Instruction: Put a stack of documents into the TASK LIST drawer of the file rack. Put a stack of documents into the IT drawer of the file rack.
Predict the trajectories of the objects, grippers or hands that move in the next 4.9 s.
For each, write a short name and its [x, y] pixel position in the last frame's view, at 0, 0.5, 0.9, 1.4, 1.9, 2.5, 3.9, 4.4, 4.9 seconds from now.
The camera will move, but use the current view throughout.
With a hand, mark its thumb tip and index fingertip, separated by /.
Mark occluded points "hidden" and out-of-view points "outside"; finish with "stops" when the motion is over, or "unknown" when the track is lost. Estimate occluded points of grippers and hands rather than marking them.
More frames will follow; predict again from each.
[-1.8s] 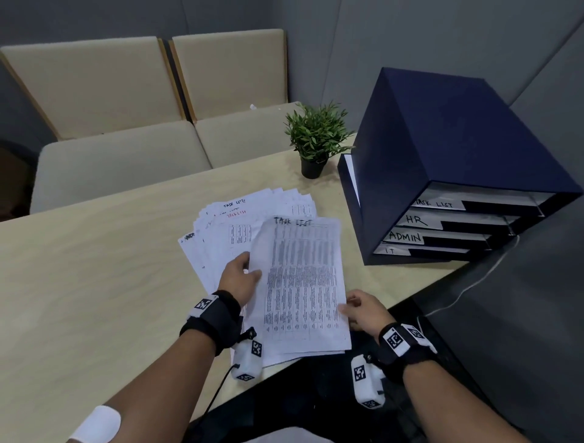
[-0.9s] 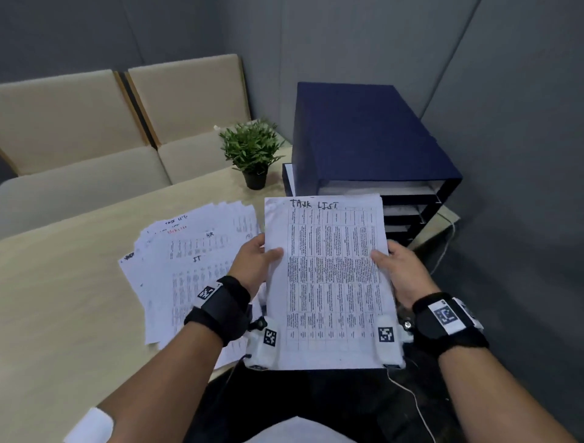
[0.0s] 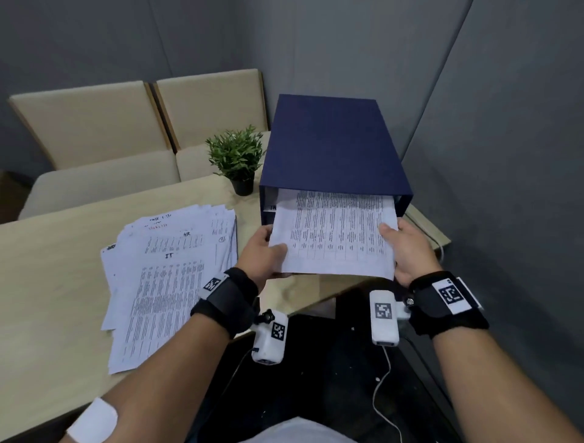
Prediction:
papers headed TASK LIST in black: [335, 228] [328, 208] hidden hidden hidden hidden hidden hidden hidden
papers headed IT: [162, 306] [162, 306] [162, 306] [162, 306] [162, 306] [159, 302] [286, 323] [319, 302] [322, 279]
left hand: [283, 246]/[285, 230] [275, 216]/[271, 210] [266, 227]/[260, 218] [205, 255]/[207, 249] [139, 291]/[140, 281] [139, 302]/[136, 289] [249, 298]/[257, 290] [280, 296]/[282, 288] [286, 278]/[285, 271]
right hand: [380, 225]/[373, 219] [370, 223]/[368, 220] [362, 195]/[356, 189] [267, 235]/[267, 236] [207, 284]/[209, 285] [204, 309]/[206, 306] [333, 311]/[326, 309] [360, 284]/[353, 282] [358, 284]/[352, 276]

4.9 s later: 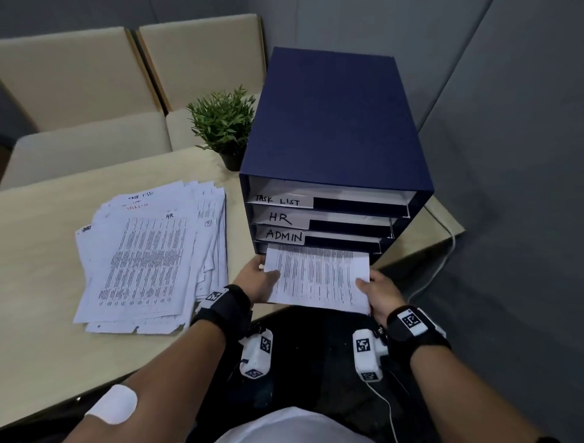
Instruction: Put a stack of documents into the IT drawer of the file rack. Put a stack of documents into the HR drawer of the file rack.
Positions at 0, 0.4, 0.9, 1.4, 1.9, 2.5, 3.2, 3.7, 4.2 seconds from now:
papers headed IT: [318, 277] [315, 263] hidden hidden hidden hidden hidden hidden hidden
papers headed HR: [143, 261] [143, 261] [143, 261] [143, 261] [143, 261] [145, 262] [153, 268] [221, 292] [298, 295]
left hand: [277, 274]/[276, 265] [272, 264]/[272, 256] [247, 265]/[247, 256] [161, 268]/[164, 258] [101, 286]/[108, 271] [96, 300]/[104, 284] [92, 264]/[99, 255] [163, 270]/[172, 261] [236, 277]/[236, 275]
right hand: [357, 281]/[352, 272] [353, 274]/[347, 269] [339, 255]/[338, 257] [239, 266]/[240, 268] [167, 273]/[179, 268] [167, 279]/[176, 272] [191, 296]/[183, 282] [257, 285]/[257, 269] [348, 280]/[342, 269]

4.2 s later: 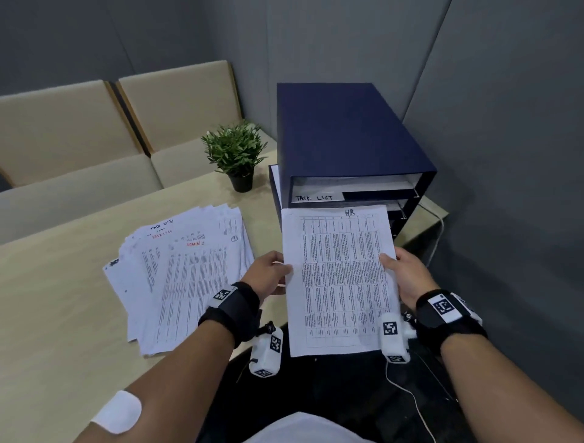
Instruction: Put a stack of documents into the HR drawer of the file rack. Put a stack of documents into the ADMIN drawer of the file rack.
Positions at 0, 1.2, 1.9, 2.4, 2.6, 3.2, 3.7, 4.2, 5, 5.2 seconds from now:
papers headed HR: [339, 279] [346, 227] hidden hidden hidden hidden hidden hidden hidden hidden
papers headed ADMIN in red: [194, 288] [194, 288] [194, 288] [194, 288] [194, 288] [185, 289] [195, 289] [258, 298] [349, 271] [348, 259]
left hand: [289, 268]/[289, 266] [305, 243]/[305, 231] [287, 247]/[282, 238] [207, 271]/[208, 261] [173, 289]/[170, 278] [159, 310]/[151, 291] [159, 273]/[144, 260] [225, 276]/[227, 262] [308, 267]/[308, 253] [306, 251]/[306, 239]
right hand: [380, 256]/[372, 249] [389, 234]/[384, 233] [377, 210]/[376, 207] [284, 254]/[282, 255] [252, 282]/[249, 281] [224, 294]/[227, 292] [247, 293]/[240, 289] [304, 277]/[298, 271] [382, 237]/[379, 239] [378, 266]/[369, 260]

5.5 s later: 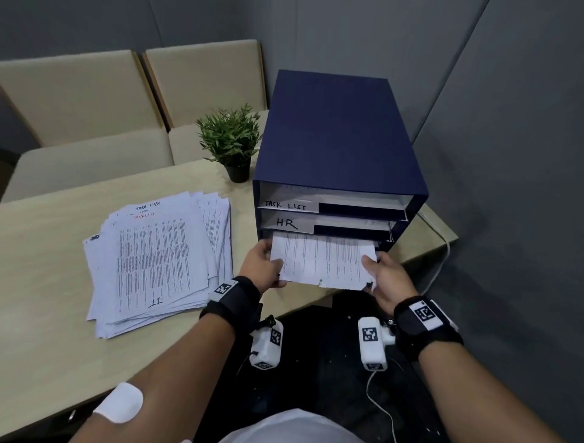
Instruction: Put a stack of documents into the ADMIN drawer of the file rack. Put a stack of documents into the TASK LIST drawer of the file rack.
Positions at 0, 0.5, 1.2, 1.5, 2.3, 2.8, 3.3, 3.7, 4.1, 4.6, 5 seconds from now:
papers headed TASKLIST in red: [154, 261] [154, 261] [154, 261] [154, 261] [154, 261] [167, 269] [169, 283] [160, 272] [182, 273] [277, 284] [323, 262]
left hand: [279, 262]/[280, 246] [269, 250]/[267, 241] [196, 255]/[199, 247] [136, 272]/[139, 262] [123, 297]/[115, 272] [120, 296]/[108, 268] [108, 269]/[97, 271] [92, 259]/[94, 243] [116, 251]/[122, 236] [220, 257]/[230, 243] [268, 259]/[269, 256]
right hand: [363, 259]/[360, 257] [357, 244]/[352, 242] [270, 255]/[269, 256] [216, 260]/[212, 260] [184, 284]/[206, 266] [209, 284]/[205, 285] [216, 297]/[210, 300] [192, 270]/[206, 260] [210, 259]/[201, 245] [320, 264]/[310, 254] [373, 239]/[365, 234]

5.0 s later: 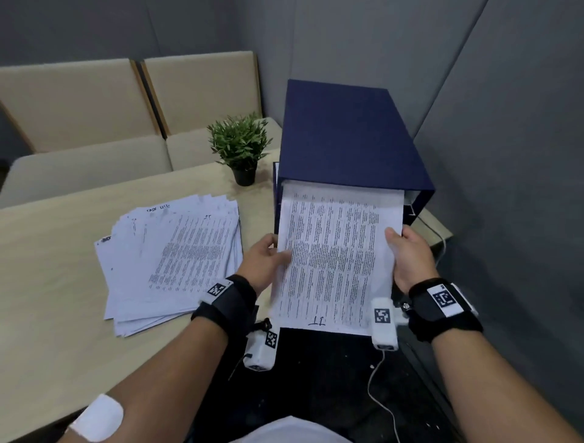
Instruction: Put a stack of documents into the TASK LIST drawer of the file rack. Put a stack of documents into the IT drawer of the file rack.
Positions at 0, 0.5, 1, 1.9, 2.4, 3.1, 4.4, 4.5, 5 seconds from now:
papers headed TASKLIST in red: [336, 256] [346, 229] [345, 209] hidden hidden hidden hidden hidden hidden
papers headed IT: [190, 254] [190, 254] [190, 254] [190, 254] [190, 254] [190, 254] [166, 289] [159, 293] [171, 292]
left hand: [289, 251]/[289, 249] [294, 230]/[292, 222] [297, 208]/[292, 199] [253, 239]/[254, 230] [164, 264]/[167, 256] [148, 296]/[148, 273] [119, 283]/[122, 272] [108, 289]/[113, 277] [123, 286]/[131, 275]
right hand: [385, 232]/[376, 227] [392, 228]/[385, 224] [389, 226]/[385, 221] [328, 217]/[331, 219] [236, 255]/[235, 256] [205, 281]/[221, 276] [221, 279]/[221, 284] [225, 276]/[232, 277] [245, 272]/[242, 271]

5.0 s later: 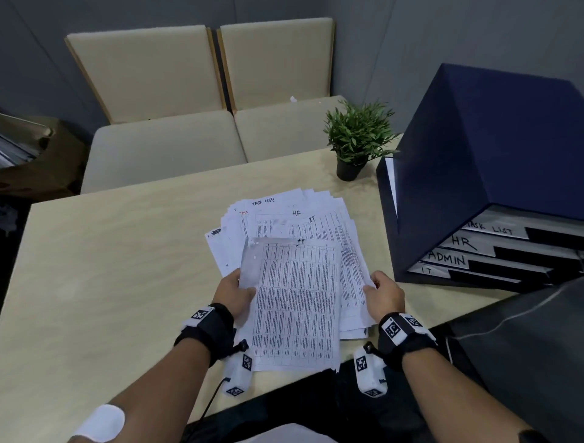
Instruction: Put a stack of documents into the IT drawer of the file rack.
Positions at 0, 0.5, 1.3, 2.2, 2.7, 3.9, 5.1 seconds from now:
papers headed IT: [296, 300] [314, 284] [320, 236] [329, 244] [373, 272] [482, 333] [458, 278]
left hand: [252, 289]/[256, 277] [267, 251]/[260, 239] [286, 223]/[272, 184] [269, 226]/[272, 211] [313, 259]/[320, 257] [434, 319]/[431, 308] [432, 291]/[424, 281]
right hand: [371, 286]/[369, 285] [375, 288]/[374, 287] [358, 234]/[359, 218] [384, 235]/[381, 207] [423, 274]/[415, 251] [526, 325]/[515, 309] [507, 291]/[505, 281]

